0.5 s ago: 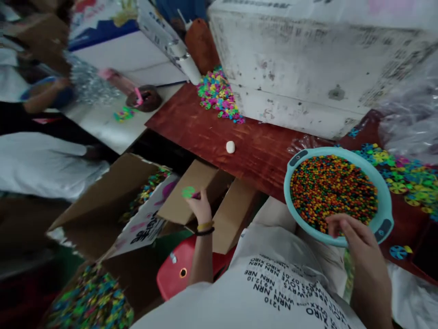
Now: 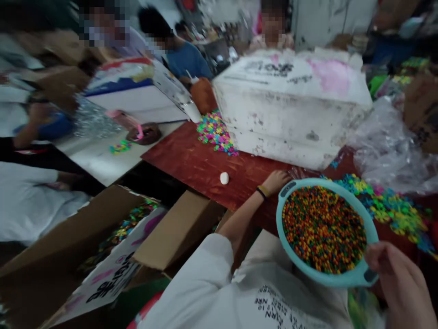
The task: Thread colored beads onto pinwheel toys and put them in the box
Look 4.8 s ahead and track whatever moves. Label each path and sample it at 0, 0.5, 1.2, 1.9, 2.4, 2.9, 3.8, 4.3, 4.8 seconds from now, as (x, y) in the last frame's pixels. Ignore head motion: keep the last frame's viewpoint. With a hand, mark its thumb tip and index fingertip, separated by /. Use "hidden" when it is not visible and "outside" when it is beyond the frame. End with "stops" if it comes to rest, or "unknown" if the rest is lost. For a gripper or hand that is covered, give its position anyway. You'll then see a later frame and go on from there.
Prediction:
clear plastic bead tube: hidden (272, 172) (311, 206) hidden hidden hidden hidden hidden hidden
clear plastic bead tube: hidden (277, 170) (333, 207) hidden hidden hidden hidden hidden hidden
left hand: (288, 183)/(291, 180) (273, 174)/(281, 176) (315, 200)/(318, 210) (316, 213)/(310, 217) unknown
right hand: (384, 248)/(370, 250) (331, 229)/(321, 225) (339, 207)/(341, 193) (338, 232)/(324, 230) (338, 233)/(323, 230) (335, 237)/(320, 232) (330, 236)/(316, 230) (329, 238)/(315, 233) (328, 235)/(317, 230)

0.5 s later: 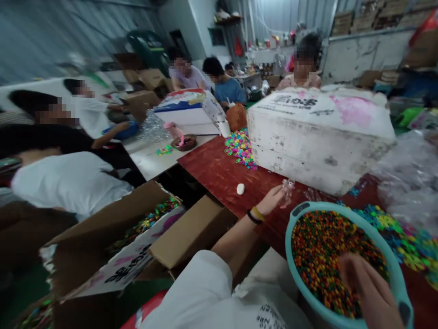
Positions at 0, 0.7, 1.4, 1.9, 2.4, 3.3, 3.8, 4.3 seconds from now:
clear plastic bead tube: (286, 187) (322, 226) hidden hidden hidden hidden hidden hidden
clear plastic bead tube: (291, 186) (346, 231) hidden hidden hidden hidden hidden hidden
left hand: (287, 189)/(294, 192) (327, 220)/(330, 232) (329, 238)/(322, 242) unknown
right hand: (342, 253)/(333, 249) (353, 232)/(356, 219) (355, 266)/(338, 261) (355, 268)/(337, 260) (351, 271)/(333, 262) (345, 269)/(328, 259) (343, 271)/(327, 262) (342, 266)/(329, 258)

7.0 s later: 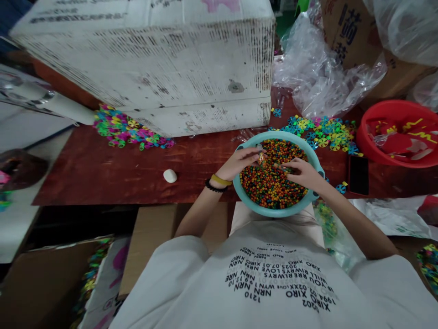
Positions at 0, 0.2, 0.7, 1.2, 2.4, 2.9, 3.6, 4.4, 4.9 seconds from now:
clear plastic bead tube: (261, 157) (261, 158) (260, 158) (265, 162) (306, 143) (301, 144) (289, 148) (283, 157) (279, 158)
clear plastic bead tube: (279, 167) (279, 168) (281, 164) (288, 164) (316, 147) (316, 150) (305, 151) (304, 156) (299, 164)
yellow pinwheel with green cap: hidden hidden hidden hidden hidden (293, 103) (283, 118) (269, 128) (262, 132)
blue pinwheel with yellow cap: hidden hidden hidden hidden hidden (300, 102) (284, 115) (267, 129) (268, 132)
left hand: (261, 158)/(266, 152) (260, 159)/(265, 152) (259, 159)/(264, 152) (264, 159)/(268, 152) (294, 121)/(294, 121) (299, 111)/(299, 118) (288, 127)/(291, 130) (270, 145)/(275, 139) (270, 145)/(274, 146)
right hand: (286, 174)/(280, 167) (287, 176)/(278, 168) (284, 174)/(277, 166) (289, 170)/(284, 161) (302, 146)/(307, 149) (306, 145)/(305, 147) (293, 149)/(295, 150) (287, 158)/(291, 160) (284, 162)/(290, 165)

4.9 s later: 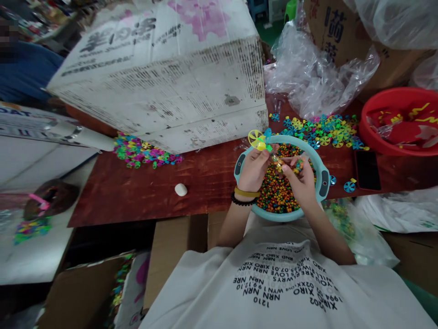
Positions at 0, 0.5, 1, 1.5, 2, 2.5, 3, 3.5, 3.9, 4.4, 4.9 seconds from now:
clear plastic bead tube: (278, 163) (279, 166) (280, 182) (281, 168) (286, 172) (295, 190) (284, 204) (274, 210) (284, 207) (278, 200) (271, 179)
clear plastic bead tube: (298, 166) (299, 167) (294, 168) (300, 178) (305, 171) (305, 175) (295, 188) (283, 194) (286, 188) (292, 178) (291, 171)
yellow pinwheel with green cap: (258, 140) (266, 142) (259, 168) (256, 154) (273, 155) (280, 193) (265, 215) (252, 229) (263, 223) (252, 208) (247, 172)
blue pinwheel with yellow cap: (264, 139) (269, 149) (257, 173) (253, 170) (263, 171) (271, 172) (277, 173) (275, 177) (287, 160) (287, 156) (291, 149)
left hand: (266, 151)/(272, 151) (273, 157)/(275, 154) (267, 177)/(276, 168) (273, 161)/(275, 159) (282, 167)/(291, 171) (274, 202)/(282, 181) (278, 177)/(285, 175) (283, 183)/(277, 186) (292, 179)/(289, 178) (294, 169)/(298, 175) (293, 158)/(289, 165)
right hand: (283, 166)/(290, 167) (285, 167)/(291, 169) (285, 176)/(285, 178) (284, 174)/(294, 177) (293, 174)/(299, 174) (294, 189)/(298, 184) (286, 199)/(291, 194) (275, 208)/(277, 202) (282, 200)/(279, 197) (280, 194)/(284, 187) (276, 175)/(281, 173)

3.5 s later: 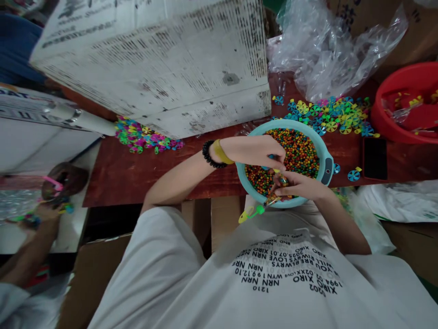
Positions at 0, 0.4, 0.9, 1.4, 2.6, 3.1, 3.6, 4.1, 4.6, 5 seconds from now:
clear plastic bead tube: (272, 196) (283, 193) (276, 186) (270, 165) (288, 153) (257, 168) (169, 224) hidden hidden hidden
clear plastic bead tube: (282, 181) (286, 174) (292, 164) (292, 156) hidden (267, 163) (166, 217) hidden hidden hidden
yellow pinwheel with green cap: (250, 214) (261, 208) (249, 194) (245, 157) (293, 113) (251, 149) (135, 223) hidden hidden hidden
blue pinwheel with yellow cap: (274, 163) (287, 145) (288, 140) (293, 133) (301, 146) (263, 141) (130, 212) hidden hidden hidden
left hand: (282, 169)/(276, 172) (292, 165)/(289, 164) (295, 154)/(299, 161) (294, 142)/(290, 151) (266, 144)/(270, 154) (263, 167)/(262, 165) (161, 222)/(166, 214) (173, 224)/(175, 224) (243, 139)/(244, 131) (240, 131)/(241, 127)
right hand: (273, 194)/(276, 188) (281, 186)/(278, 183) (279, 181)/(284, 174) (276, 161)/(281, 159) (284, 153)/(277, 159) (262, 169)/(261, 160) (257, 197)/(249, 186) unknown

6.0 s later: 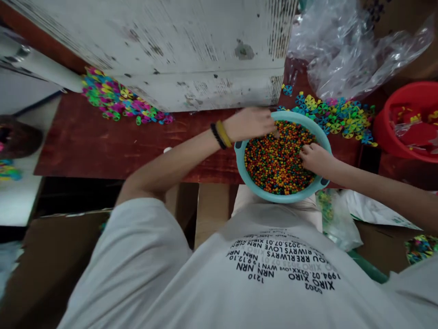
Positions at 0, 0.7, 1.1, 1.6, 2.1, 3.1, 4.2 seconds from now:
clear plastic bead tube: (295, 151) (290, 163) (290, 162) (291, 162) hidden hidden (284, 158)
clear plastic bead tube: (275, 130) (283, 141) (281, 141) (277, 142) hidden hidden (277, 140)
left hand: (266, 134)/(259, 134) (280, 146)/(281, 144) (280, 153)/(278, 157) (276, 144)/(275, 145) (281, 150)/(284, 153) (279, 147)/(278, 153) (279, 140)/(281, 139)
right hand: (306, 162)/(307, 167) (293, 166)/(292, 168) (278, 172)/(276, 175) (293, 167)/(293, 168) (272, 170)/(272, 171) (291, 170)/(289, 174) (283, 165)/(281, 149)

